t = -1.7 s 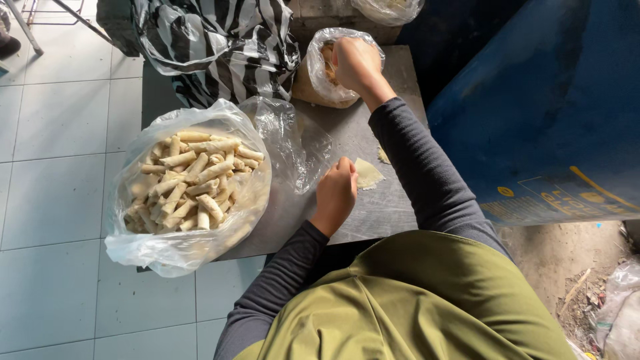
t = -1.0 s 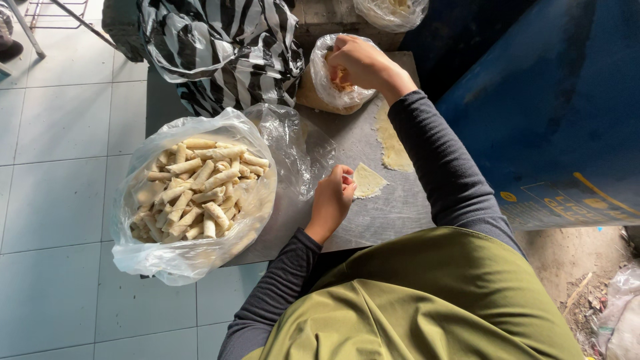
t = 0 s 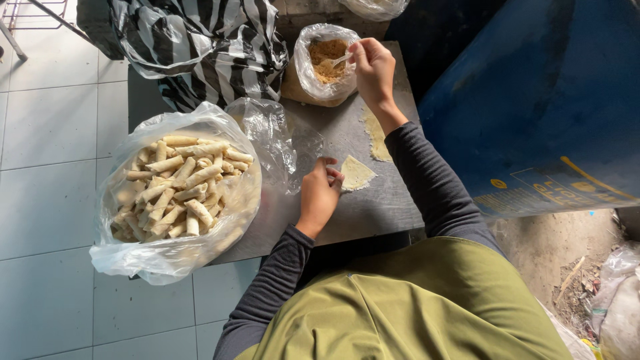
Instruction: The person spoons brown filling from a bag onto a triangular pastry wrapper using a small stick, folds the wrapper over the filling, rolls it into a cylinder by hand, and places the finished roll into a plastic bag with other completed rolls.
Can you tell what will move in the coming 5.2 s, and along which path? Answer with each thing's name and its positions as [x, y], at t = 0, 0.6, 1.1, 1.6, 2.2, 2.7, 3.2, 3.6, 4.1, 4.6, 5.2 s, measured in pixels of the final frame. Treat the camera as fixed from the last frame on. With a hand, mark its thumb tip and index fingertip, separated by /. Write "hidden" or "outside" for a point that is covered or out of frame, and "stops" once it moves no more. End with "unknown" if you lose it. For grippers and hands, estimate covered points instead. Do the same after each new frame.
small clear plastic spoon: [336, 62] [364, 145] [363, 176] [323, 63] hidden hidden hidden hidden hidden hidden hidden
triangular pastry wrapper: [356, 173] [353, 174] [352, 173] [355, 173] [351, 172] [347, 163] [346, 161] [347, 160] [347, 143] hidden hidden
left hand: [341, 176]/[335, 162] [337, 178]/[330, 164] [334, 172]/[329, 162] [346, 175]/[342, 172] [347, 186]/[348, 176] [344, 167]/[345, 163] [343, 168]/[336, 167] [342, 163]/[336, 163] [347, 143]/[341, 135] [183, 150]/[163, 143] [346, 174]/[337, 171]
right hand: [354, 42]/[350, 48] [396, 127]/[389, 131] [391, 180]/[383, 177] [357, 82]/[359, 64] [361, 179]/[363, 171] [351, 169]/[355, 164] [349, 167]/[355, 162] [353, 163]/[356, 159] [360, 122]/[371, 118] [388, 135]/[388, 133] [366, 104]/[369, 92]

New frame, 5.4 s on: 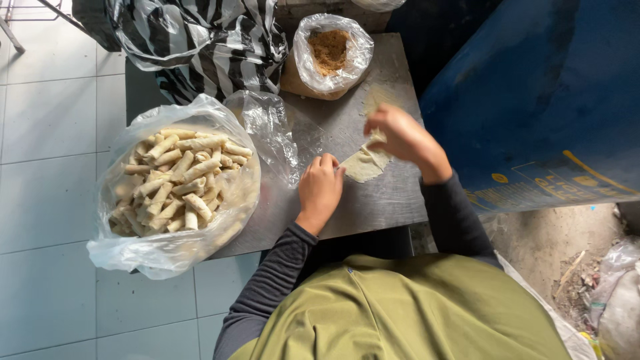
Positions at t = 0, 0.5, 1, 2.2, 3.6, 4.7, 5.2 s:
small clear plastic spoon: hidden hidden hidden [323, 49] [370, 169] hidden hidden
triangular pastry wrapper: [360, 166] [347, 170] stops
left hand: [344, 169]/[335, 165] [329, 172]/[324, 166] [330, 174]/[327, 166] [333, 178]/[331, 172] [338, 177]/[328, 164] [342, 178]/[340, 174] [341, 187]/[343, 177]
right hand: [368, 150]/[369, 134] [397, 141]/[396, 136] [341, 71]/[342, 63] [334, 36]/[332, 36] [394, 179]/[390, 174] [357, 174]/[363, 168] [352, 179]/[357, 168]

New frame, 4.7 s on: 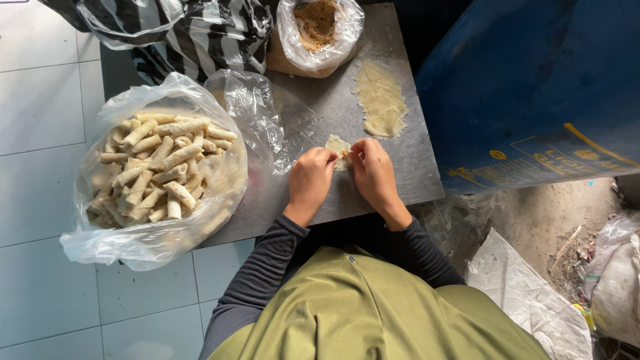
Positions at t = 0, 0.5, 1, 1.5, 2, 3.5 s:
triangular pastry wrapper: [339, 152] [337, 149] [336, 145] [335, 142] [335, 139] [198, 113]
left hand: [336, 160]/[333, 156] [335, 169]/[337, 158] [336, 155]/[331, 149] [331, 154]/[328, 153] [330, 146]/[329, 147] [337, 162]/[336, 156]
right hand: [352, 155]/[357, 149] [347, 160]/[351, 149] [341, 155]/[340, 151] [341, 152]/[343, 150] [340, 144]/[344, 141] [239, 118]/[232, 104]

